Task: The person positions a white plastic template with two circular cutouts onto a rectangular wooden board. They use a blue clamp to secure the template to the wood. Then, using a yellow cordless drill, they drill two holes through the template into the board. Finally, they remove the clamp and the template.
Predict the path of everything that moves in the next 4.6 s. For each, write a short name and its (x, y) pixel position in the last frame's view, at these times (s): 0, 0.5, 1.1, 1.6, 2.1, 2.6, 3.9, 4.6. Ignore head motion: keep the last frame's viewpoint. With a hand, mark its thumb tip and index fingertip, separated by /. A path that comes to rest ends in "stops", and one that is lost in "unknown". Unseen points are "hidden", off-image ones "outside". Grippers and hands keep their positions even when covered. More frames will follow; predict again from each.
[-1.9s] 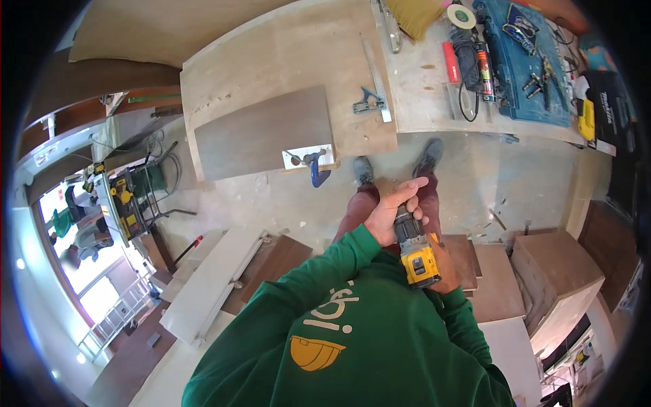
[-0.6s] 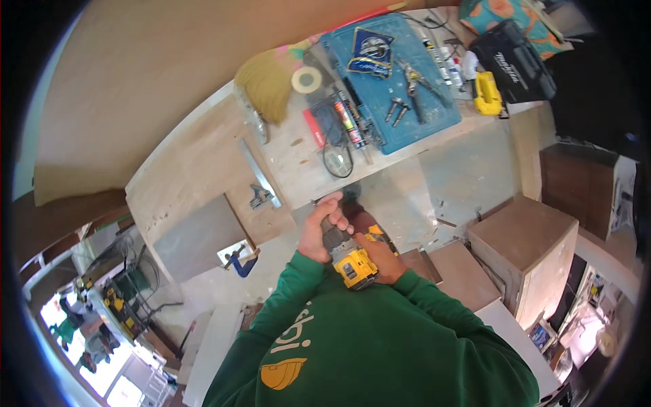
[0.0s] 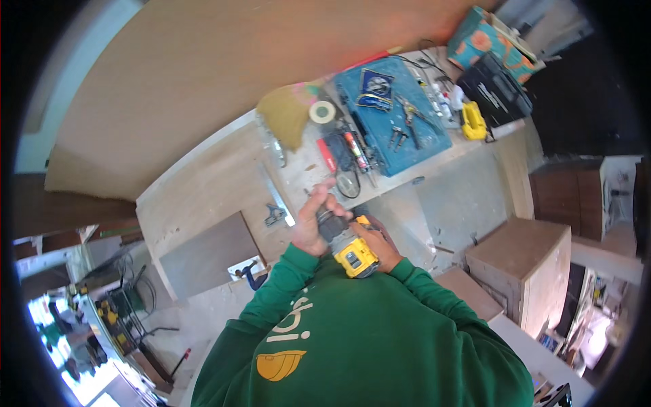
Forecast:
yellow cordless drill: (351, 251) (371, 236) (363, 230) (354, 239) (362, 223) (364, 219) (369, 220) (427, 245)
thin metal drill bit: (306, 192) (327, 173) (348, 157) hidden hidden hidden hidden hidden
left hand: (325, 188)/(333, 181) (352, 170)/(355, 169) (351, 150)/(352, 157) (402, 182)/(413, 177) (353, 138)/(351, 130) (349, 147)/(354, 142) (353, 154)/(353, 154) (386, 145)/(375, 143)
right hand: (349, 259)/(347, 228) (368, 231)/(364, 215) (379, 219)/(372, 205) (368, 222)/(362, 211) (378, 227)/(376, 203) (361, 232)/(366, 200) (369, 229)/(371, 195) (412, 248)/(423, 235)

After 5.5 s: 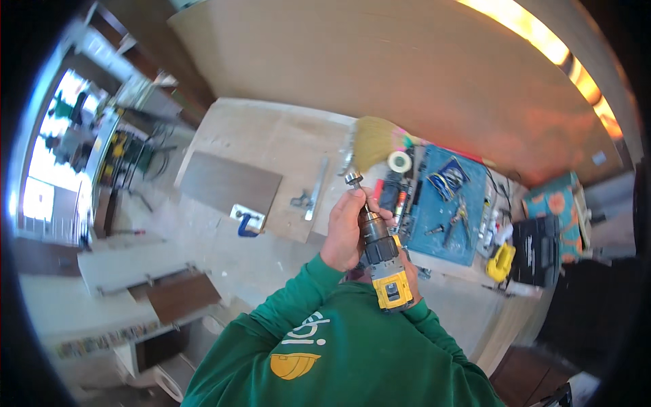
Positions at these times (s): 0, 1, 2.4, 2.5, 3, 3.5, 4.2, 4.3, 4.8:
yellow cordless drill: (388, 277) (316, 342) (328, 328) (327, 327) (327, 323) (318, 264) (223, 298) (227, 299) (276, 302)
Forstner bit with wide round cutter: (356, 184) (225, 310) (232, 293) (231, 290) (240, 281) (264, 215) (242, 266) (255, 264) hidden
left hand: (358, 192)/(370, 195) (244, 292)/(268, 300) (248, 280)/(273, 287) (247, 279)/(273, 285) (283, 276)/(280, 253) (308, 302)/(286, 262) (243, 298)/(250, 280) (252, 306)/(259, 285) (317, 335)/(312, 319)
right hand: (378, 271)/(384, 243) (321, 314)/(314, 303) (328, 307)/(318, 294) (328, 306)/(318, 292) (328, 299)/(315, 282) (311, 286)/(310, 246) (254, 257)/(223, 249) (246, 252)/(217, 245) (308, 265)/(290, 257)

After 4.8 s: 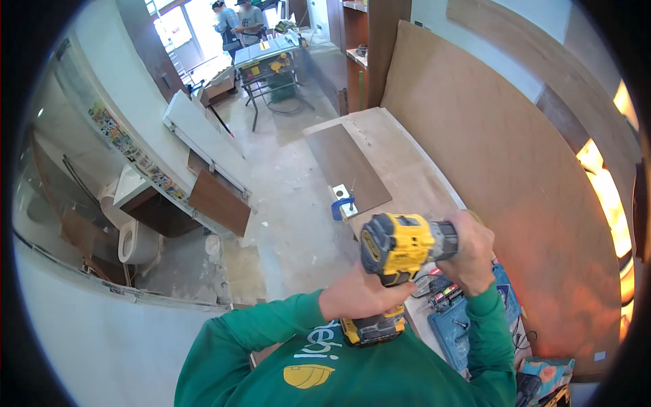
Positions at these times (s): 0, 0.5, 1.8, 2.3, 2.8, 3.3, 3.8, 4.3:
yellow cordless drill: (400, 247) (423, 249) (342, 232) (323, 211) (322, 208) (321, 212) (322, 207) (333, 201)
Forstner bit with wide round cutter: hidden hidden (336, 203) (334, 187) (341, 197) (343, 205) stops
left hand: (413, 289)/(413, 278) (427, 288)/(432, 262) (277, 204)/(280, 196) (304, 171)/(310, 168) (319, 169)/(325, 170) (313, 177)/(320, 181) (317, 181)/(326, 186) (336, 200)/(338, 196)
right hand: (437, 243)/(446, 224) (456, 264)/(466, 234) (335, 243)/(346, 234) (317, 223)/(332, 214) (306, 206)/(321, 211) (309, 206)/(316, 213) (311, 201)/(319, 210) (313, 198)/(320, 209)

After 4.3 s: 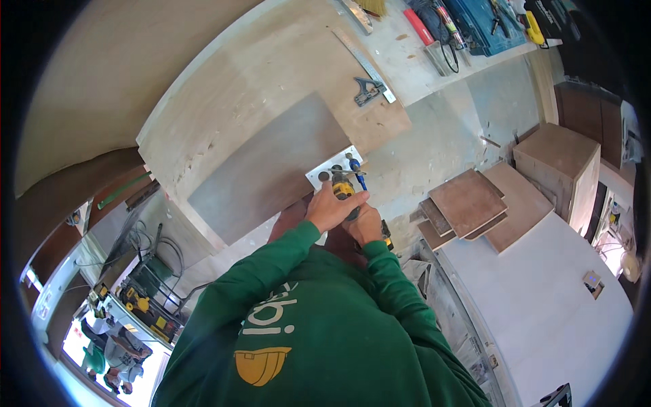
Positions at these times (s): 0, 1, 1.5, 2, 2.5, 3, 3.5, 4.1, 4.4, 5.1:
yellow cordless drill: (344, 191) (339, 192) (338, 192) (337, 194) (339, 197) (335, 202) (338, 196) (332, 194) (329, 190) (335, 198)
left hand: (364, 197)/(333, 186) (359, 208)/(333, 186) (358, 208)/(332, 183) (360, 209)/(333, 187) (359, 211)/(333, 187) (351, 216)/(327, 188) (357, 208)/(330, 188) (347, 204)/(328, 188) (342, 199)/(326, 186) (353, 212)/(330, 191)

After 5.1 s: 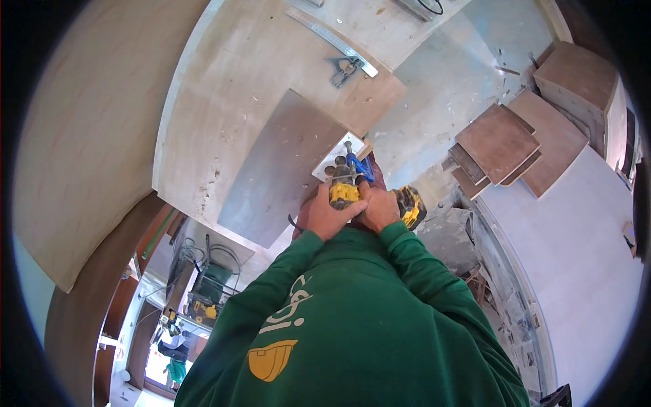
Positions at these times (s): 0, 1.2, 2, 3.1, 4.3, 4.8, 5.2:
yellow cordless drill: (344, 191) (346, 195) (341, 182) (337, 182) (382, 224) (376, 222) (369, 220)
left hand: (362, 207)/(336, 187) (353, 201)/(357, 197) (363, 190)/(342, 186) (362, 199)/(340, 187) (314, 201)/(320, 187) (315, 196)/(319, 183) (277, 182)/(283, 175)
right hand: (360, 204)/(365, 192) (362, 183)/(362, 175) (360, 196)/(363, 184) (352, 203)/(358, 189) (376, 243)/(374, 222) (370, 241)/(371, 220) (372, 237)/(369, 212)

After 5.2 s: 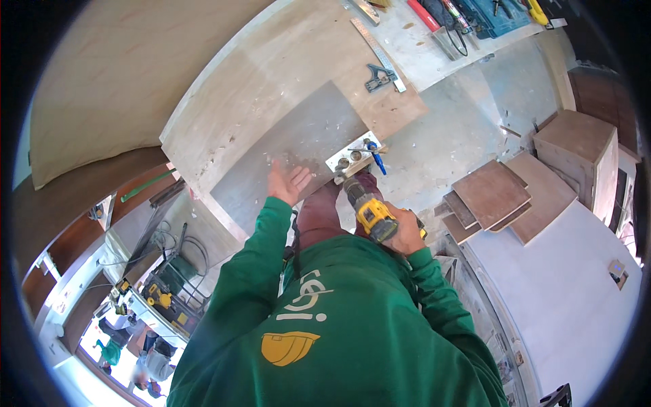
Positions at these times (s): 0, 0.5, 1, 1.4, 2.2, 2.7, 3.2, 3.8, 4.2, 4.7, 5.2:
yellow cordless drill: (372, 214) (368, 186) (358, 174) (356, 174) (363, 173) (354, 176) (351, 178) (350, 180) (350, 176) stops
Forstner bit with wide round cutter: (340, 177) (354, 157) hidden hidden hidden hidden hidden hidden hidden hidden hidden
left hand: (287, 164)/(292, 163) (317, 179)/(319, 176) (377, 183)/(346, 167) (377, 183)/(347, 169) (386, 181)/(352, 167) (373, 183)/(346, 173) (367, 183)/(347, 172) (367, 185)/(347, 178) (366, 182)/(346, 173) (367, 180)/(349, 170) (374, 178)/(351, 169)
right hand: (372, 232)/(374, 205) (371, 206)/(376, 187) (360, 201)/(366, 189) (354, 201)/(365, 191) (361, 200)/(369, 190) (358, 202)/(366, 191) (355, 203)/(364, 191) (358, 205)/(366, 188) (356, 201)/(365, 187) (352, 201)/(364, 183) (357, 197)/(365, 181)

